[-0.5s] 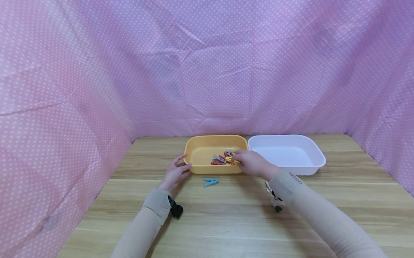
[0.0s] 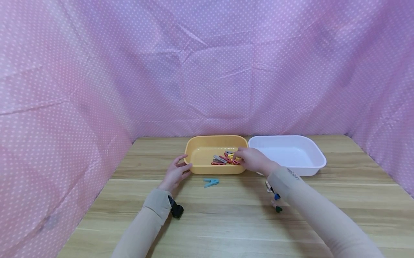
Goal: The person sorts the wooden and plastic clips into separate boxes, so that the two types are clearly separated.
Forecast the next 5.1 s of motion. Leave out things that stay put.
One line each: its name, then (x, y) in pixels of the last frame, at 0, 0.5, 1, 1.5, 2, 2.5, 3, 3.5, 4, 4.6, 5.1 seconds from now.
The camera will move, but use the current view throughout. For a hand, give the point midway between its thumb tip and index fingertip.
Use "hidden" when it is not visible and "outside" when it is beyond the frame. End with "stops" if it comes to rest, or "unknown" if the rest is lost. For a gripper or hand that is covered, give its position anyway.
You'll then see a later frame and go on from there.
right hand: (236, 162) (233, 154) (231, 153) (230, 157) (228, 157) (226, 159) (224, 165) (217, 172) (213, 178) (208, 187) (204, 197)

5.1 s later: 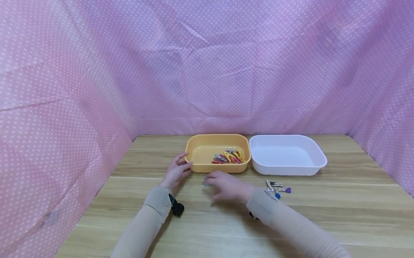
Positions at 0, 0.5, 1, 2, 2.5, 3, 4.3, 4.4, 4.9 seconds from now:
light blue plastic clothespin: (206, 182) hidden hidden (210, 193) (209, 193) (209, 191) (211, 180) (212, 179) (220, 173)
right hand: (204, 195) (204, 199) (204, 201) (205, 204) (205, 203) (205, 200) (207, 187) (208, 186) (216, 180)

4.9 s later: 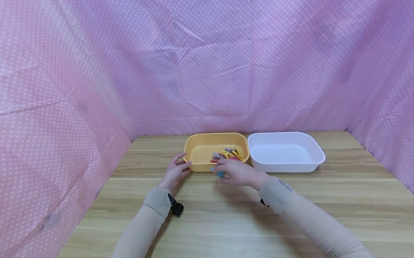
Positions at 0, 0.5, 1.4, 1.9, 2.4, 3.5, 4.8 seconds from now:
light blue plastic clothespin: (219, 173) (225, 165) (233, 144) (235, 143) (235, 148) stops
right hand: (215, 179) (222, 171) (230, 150) (231, 148) (231, 152) (267, 151) (315, 151)

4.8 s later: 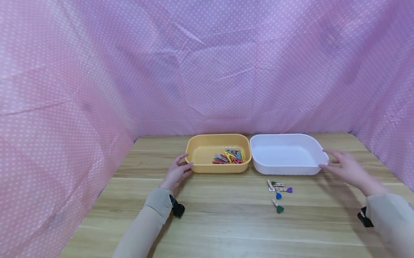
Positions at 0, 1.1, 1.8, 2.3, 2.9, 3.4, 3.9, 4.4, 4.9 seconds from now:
left hand: (188, 160) (188, 160) (195, 153) (210, 153) (247, 170) (262, 180) (277, 200) (278, 211) (277, 215)
right hand: (323, 159) (322, 161) (321, 161) (317, 159) (317, 161) (315, 162) (317, 154) stops

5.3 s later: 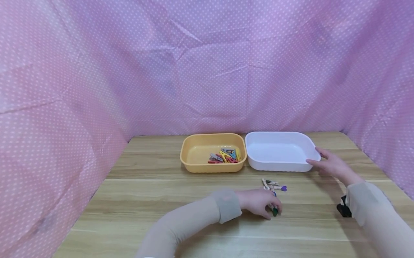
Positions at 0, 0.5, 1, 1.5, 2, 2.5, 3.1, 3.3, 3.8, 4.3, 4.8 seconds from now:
wooden clip with green heart: (274, 210) (271, 213) (269, 208) (266, 193) (255, 183) (246, 170) (249, 153) (249, 147) (256, 141) (260, 144) (259, 158)
left hand: (276, 220) (274, 220) (273, 217) (269, 202) (257, 189) (248, 176) (250, 158) (251, 151) (258, 144) (262, 147) (261, 147)

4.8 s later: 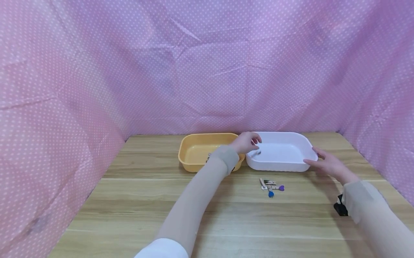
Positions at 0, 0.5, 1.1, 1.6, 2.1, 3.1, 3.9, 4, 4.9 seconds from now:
left hand: (260, 146) (258, 145) (261, 147) (263, 158) (263, 165) (264, 177) (267, 186) (267, 186) (270, 189)

